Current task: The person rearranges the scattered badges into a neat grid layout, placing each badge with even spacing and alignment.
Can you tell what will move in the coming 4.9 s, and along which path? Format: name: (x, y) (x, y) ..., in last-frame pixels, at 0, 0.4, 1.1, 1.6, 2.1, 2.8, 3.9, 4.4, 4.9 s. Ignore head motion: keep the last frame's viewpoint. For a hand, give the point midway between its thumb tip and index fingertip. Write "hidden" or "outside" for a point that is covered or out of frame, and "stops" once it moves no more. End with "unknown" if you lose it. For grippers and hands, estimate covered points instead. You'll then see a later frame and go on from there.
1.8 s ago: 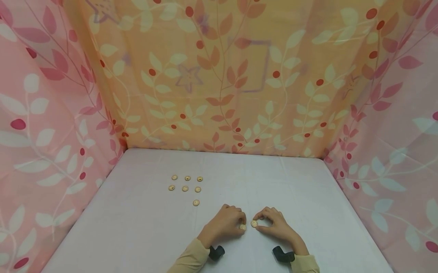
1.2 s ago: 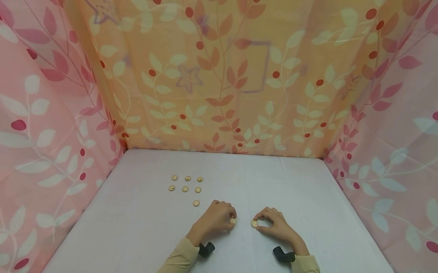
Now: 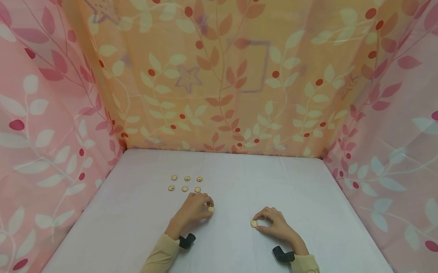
round gold badge: (211, 209) (200, 205) (192, 202) (186, 200) (179, 199) (171, 198) (166, 198) stops
round gold badge: (254, 224) (254, 223) (254, 223) (253, 223) (254, 223) (254, 223) (254, 222) (252, 220) (242, 213)
left hand: (210, 211) (200, 206) (192, 203) (186, 202) (178, 200) (170, 199) (165, 199) stops
right hand: (255, 225) (255, 226) (255, 225) (255, 225) (255, 225) (255, 225) (255, 224) (253, 222) (244, 216)

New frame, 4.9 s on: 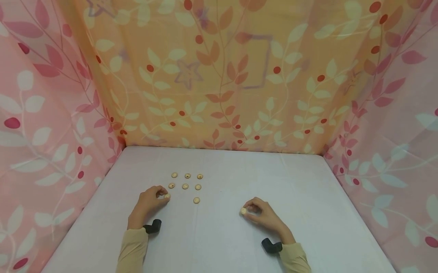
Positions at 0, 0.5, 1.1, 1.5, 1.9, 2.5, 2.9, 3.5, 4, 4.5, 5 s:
round gold badge: (243, 211) (233, 204) (221, 203) (214, 202) (207, 200) (195, 199) (190, 198) (185, 198) stops
right hand: (245, 214) (233, 207) (222, 205) (214, 205) (207, 203) (195, 202) (189, 200) (184, 199) (182, 198) (181, 199) (185, 198)

